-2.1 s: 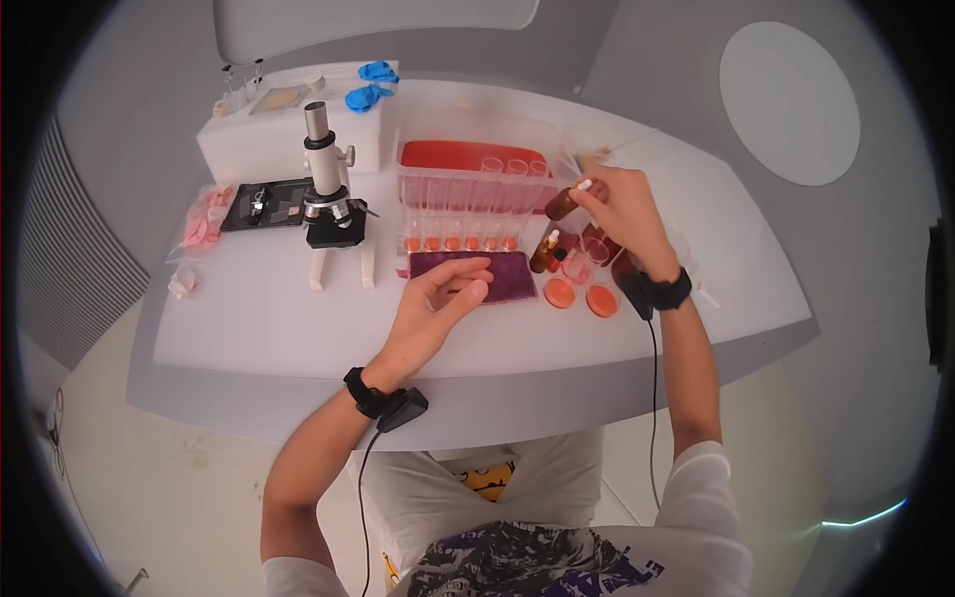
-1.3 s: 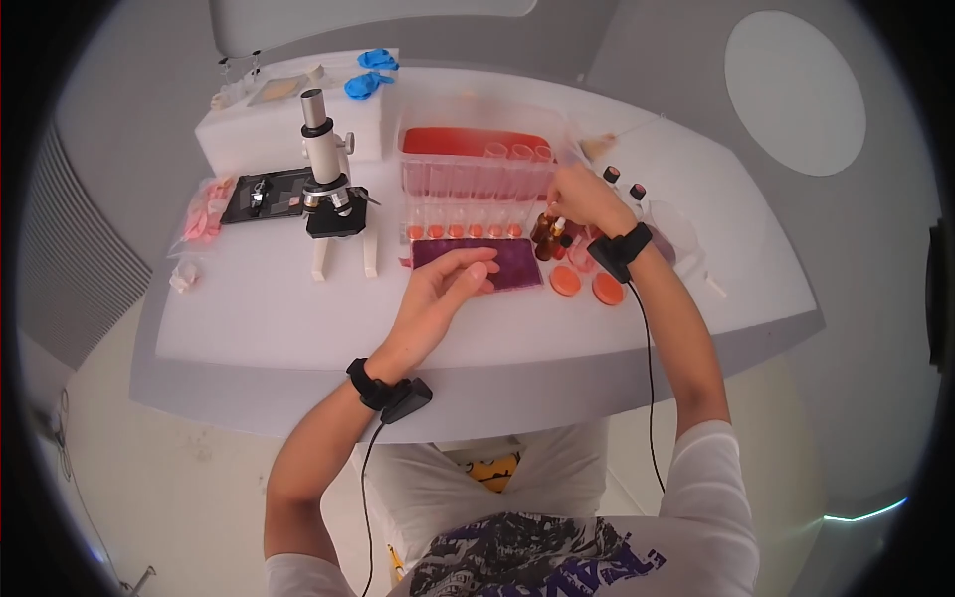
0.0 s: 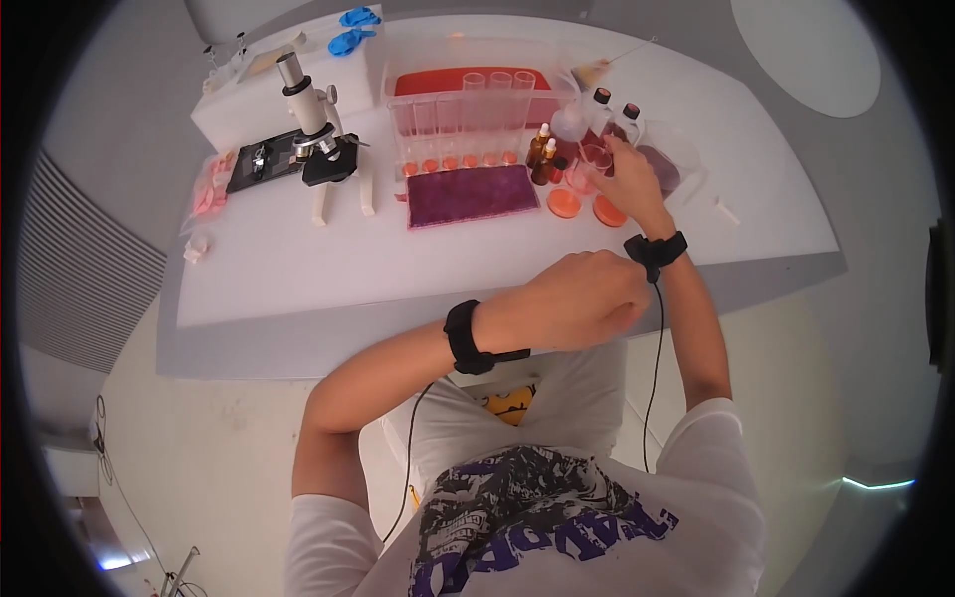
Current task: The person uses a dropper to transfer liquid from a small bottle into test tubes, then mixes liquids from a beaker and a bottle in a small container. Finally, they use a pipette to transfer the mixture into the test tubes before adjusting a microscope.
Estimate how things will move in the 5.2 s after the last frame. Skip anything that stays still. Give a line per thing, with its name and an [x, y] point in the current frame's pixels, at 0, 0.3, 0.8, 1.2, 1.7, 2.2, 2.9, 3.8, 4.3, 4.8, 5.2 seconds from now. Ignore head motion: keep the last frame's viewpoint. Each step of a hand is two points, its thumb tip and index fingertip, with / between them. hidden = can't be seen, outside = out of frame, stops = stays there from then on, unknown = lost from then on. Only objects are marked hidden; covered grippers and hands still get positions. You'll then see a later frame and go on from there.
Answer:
plastic measuring jug of red liquid: [664, 167] [664, 167] [664, 167] [659, 157] [683, 161] [690, 167] [688, 184] [546, 206] [522, 199] stops
small clear beaker: [586, 167] [586, 167] [586, 167] [586, 167] [583, 163] [579, 158] [493, 212] stops
left hand: [607, 308]/[611, 315] [618, 290]/[629, 296] [608, 283]/[605, 285] [585, 216]/[583, 211] [603, 168]/[609, 153] [587, 173]/[594, 157] [499, 222]/[511, 173] [427, 154]/[459, 164] [428, 156]/[458, 164] [423, 153]/[458, 164] [420, 152]/[458, 164]
right hand: [590, 171]/[606, 137] [592, 170]/[609, 137] [649, 151]/[665, 136] [698, 162]/[687, 181] [701, 162]/[687, 179] [702, 160]/[691, 181] [725, 161]/[723, 187] [613, 152]/[610, 175] [585, 141]/[596, 168] [575, 139]/[592, 165] [572, 137]/[588, 165]

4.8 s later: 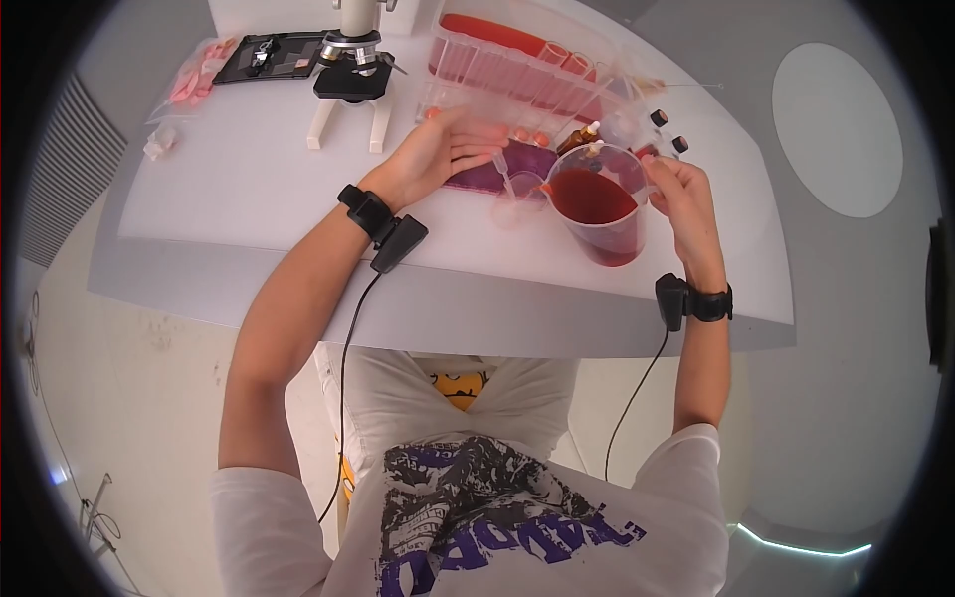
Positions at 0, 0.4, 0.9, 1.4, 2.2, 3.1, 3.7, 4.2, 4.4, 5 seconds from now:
plastic measuring jug of red liquid: [598, 206] [599, 206] [599, 205] [597, 206] [596, 207] [698, 209] [688, 212] stops
right hand: [645, 158]/[650, 189] [644, 155]/[646, 187] [642, 156]/[644, 187] [640, 156]/[645, 189] [639, 158]/[646, 191] [753, 223]/[746, 238] [731, 224]/[724, 233] [748, 218]/[747, 220] [696, 176]/[704, 167] [677, 140]/[688, 147]

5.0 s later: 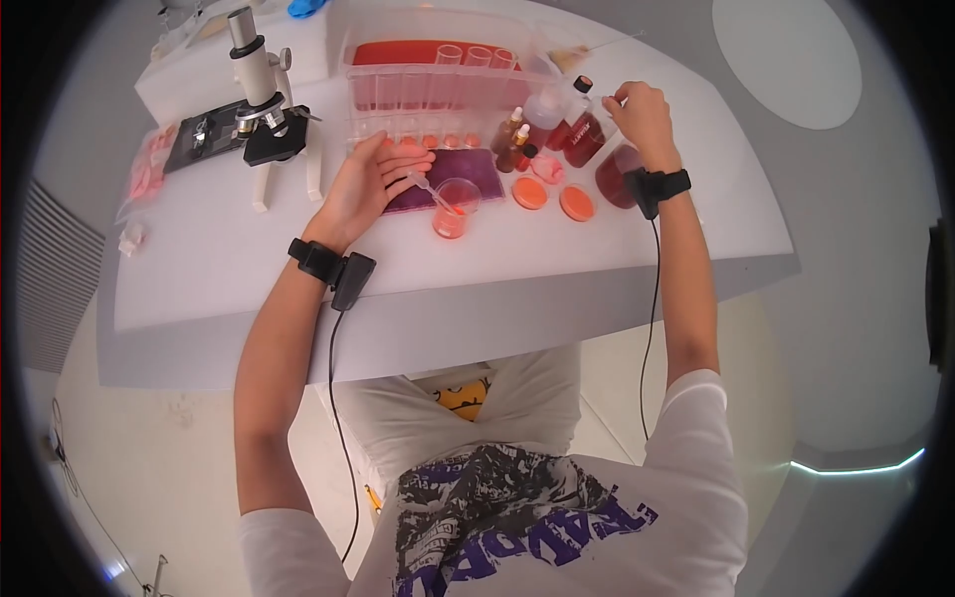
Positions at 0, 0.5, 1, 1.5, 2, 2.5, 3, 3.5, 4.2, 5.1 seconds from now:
flat clear bottle of red liquid: [591, 134] [616, 115] [493, 225] [429, 276] [436, 319] [419, 270] [414, 241] [423, 238] [428, 244] [502, 311]
black screw cap: [616, 101] [652, 80] [535, 152] [506, 209] [478, 266] [562, 121] [572, 137] [580, 140] [591, 148] [545, 250]
left hand: [384, 130]/[423, 150] [360, 116]/[396, 126] [516, 247]/[487, 179] [439, 283]/[418, 235] [435, 326]/[421, 265] [420, 267]/[405, 209] [414, 238]/[402, 188] [421, 230]/[412, 185] [425, 240]/[411, 198] [479, 300]/[481, 246]
right hand: [606, 100]/[620, 103] [644, 77]/[669, 98] [513, 148]/[577, 155] [437, 230]/[463, 187] [490, 287]/[462, 268] [576, 113]/[538, 110] [585, 127]/[553, 132] [587, 135]/[553, 123] [596, 134]/[563, 138] [539, 257]/[528, 232]

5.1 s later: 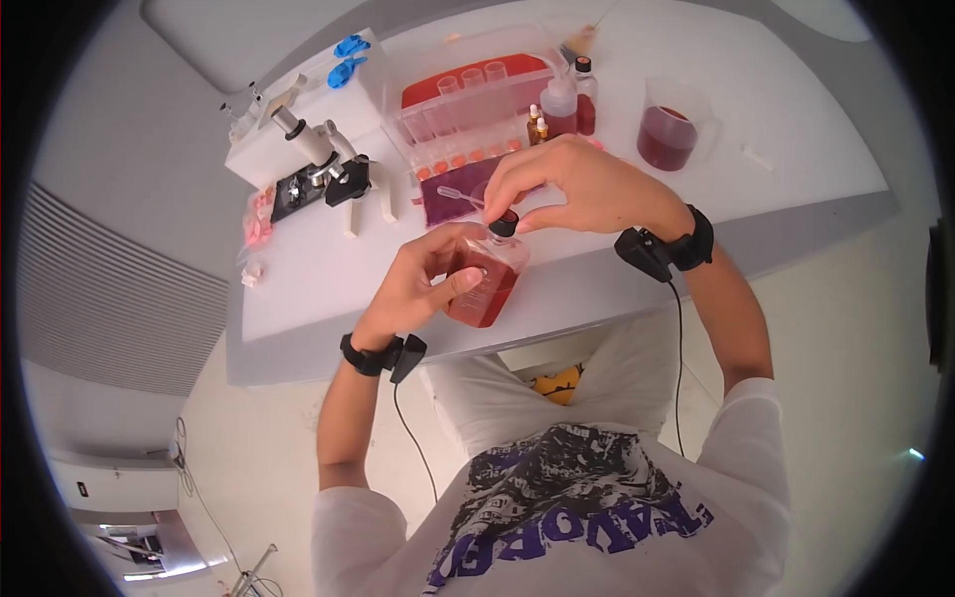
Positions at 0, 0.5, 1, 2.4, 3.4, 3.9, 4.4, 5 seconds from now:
flat clear bottle of red liquid: [483, 278] [512, 284] [544, 263] [612, 103] stops
flat clear bottle with white lettering: [583, 100] [583, 100] [583, 100] [583, 100] [587, 95] [490, 229] [471, 260] [447, 262]
black screw cap: [503, 222] [536, 230] [579, 226] hidden hidden [613, 66] stops
black screw cap: [582, 64] [582, 64] [582, 64] [582, 64] [594, 49] [488, 168] [476, 205] [496, 114]
left hand: [483, 274]/[487, 232] [512, 282]/[515, 240] [551, 278]/[538, 230] [492, 273]/[473, 189] [514, 255]/[505, 207] [519, 252]/[491, 217] [482, 280]/[463, 251] [454, 273]/[435, 247]
right hand: [519, 231]/[499, 212] [552, 244]/[542, 214] [560, 222]/[607, 229] [604, 62]/[622, 59] [583, 50]/[607, 50] [478, 175]/[512, 160] [474, 227]/[482, 205] [498, 115]/[485, 114]

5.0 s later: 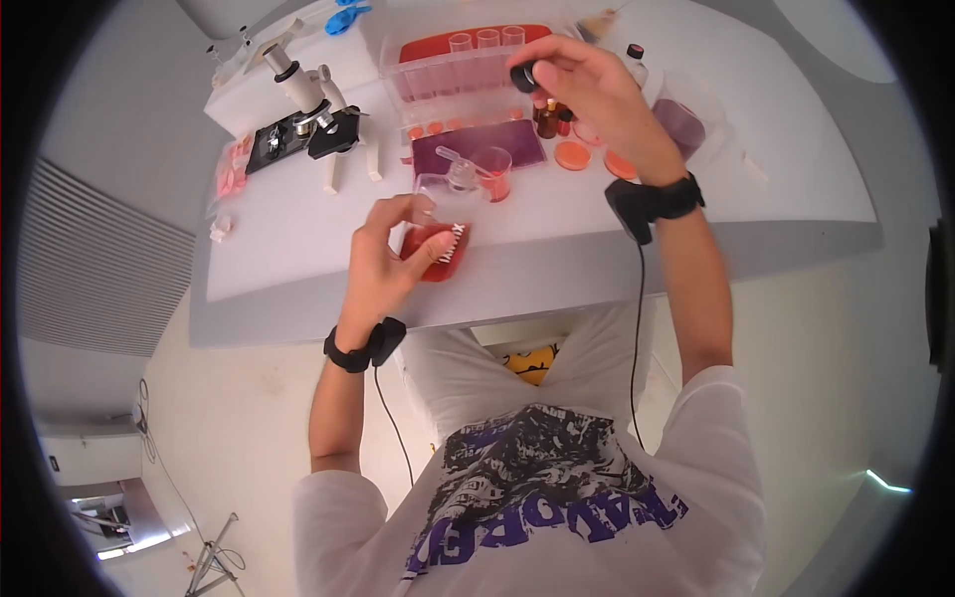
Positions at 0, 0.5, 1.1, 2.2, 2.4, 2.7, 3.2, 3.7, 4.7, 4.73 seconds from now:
flat clear bottle with white lettering: [440, 228] [428, 206] [435, 200] [436, 195] [437, 196] [436, 203] [433, 213] [461, 239] [526, 264] [526, 265]
black screw cap: [525, 76] [567, 89] [559, 95] [554, 101] [555, 101] [551, 103] [522, 118] [493, 176] [575, 220] [575, 224]
left hand: [449, 241]/[430, 211] [440, 211]/[421, 174] [445, 205]/[429, 165] [441, 202]/[432, 172] [442, 204]/[434, 173] [443, 206]/[433, 175] [446, 219]/[426, 191] [465, 245]/[459, 224] [534, 277]/[530, 247] [536, 278]/[532, 247]
right hand: [530, 77]/[512, 74] [584, 79]/[553, 85] [578, 89]/[550, 85] [572, 89]/[548, 96] [572, 89]/[547, 97] [570, 91]/[542, 101] [525, 124]/[512, 112] [510, 189]/[490, 163] [580, 241]/[578, 215] [581, 243]/[579, 218]

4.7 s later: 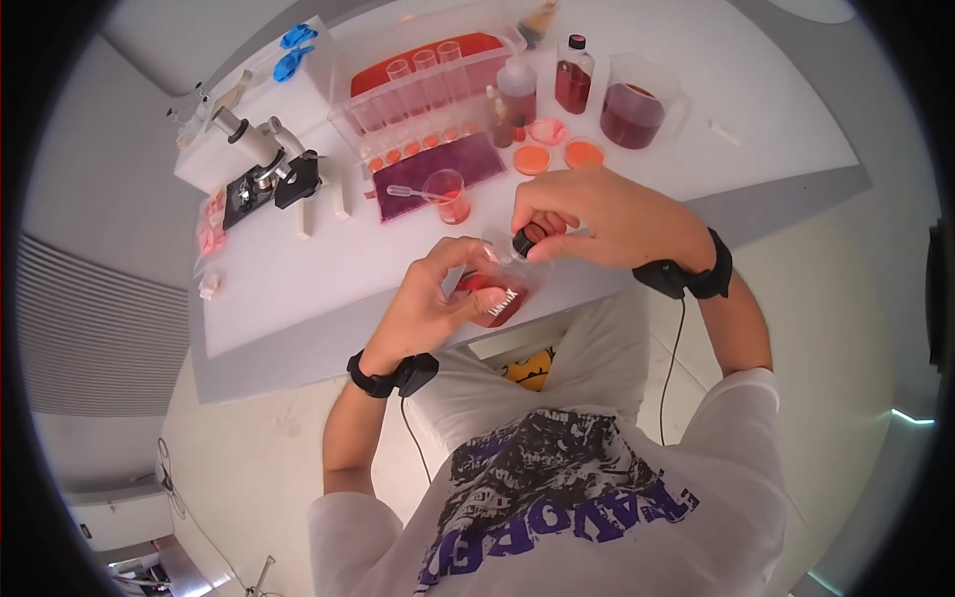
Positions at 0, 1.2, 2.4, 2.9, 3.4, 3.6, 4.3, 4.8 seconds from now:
flat clear bottle with white lettering: [495, 282] [551, 80] hidden [537, 83] stops
black screw cap: [528, 239] hidden hidden [541, 44] stops
plastic squeeze wash bottle: [516, 91] [516, 91] [507, 64] [511, 203] [540, 202] stops
left hand: [502, 297]/[495, 266] [483, 337]/[454, 256] [505, 262]/[462, 189] [542, 248]/[493, 201] [445, 269]/[444, 258] [331, 185]/[355, 205] [297, 170]/[334, 170] [293, 172]/[335, 166]
right hand: [537, 258]/[531, 233] [545, 43]/[538, 25] [517, 28]/[531, 18] [508, 228]/[500, 158] [533, 227]/[524, 161] [537, 226]/[529, 167] [532, 224]/[539, 188] [532, 224]/[551, 193]

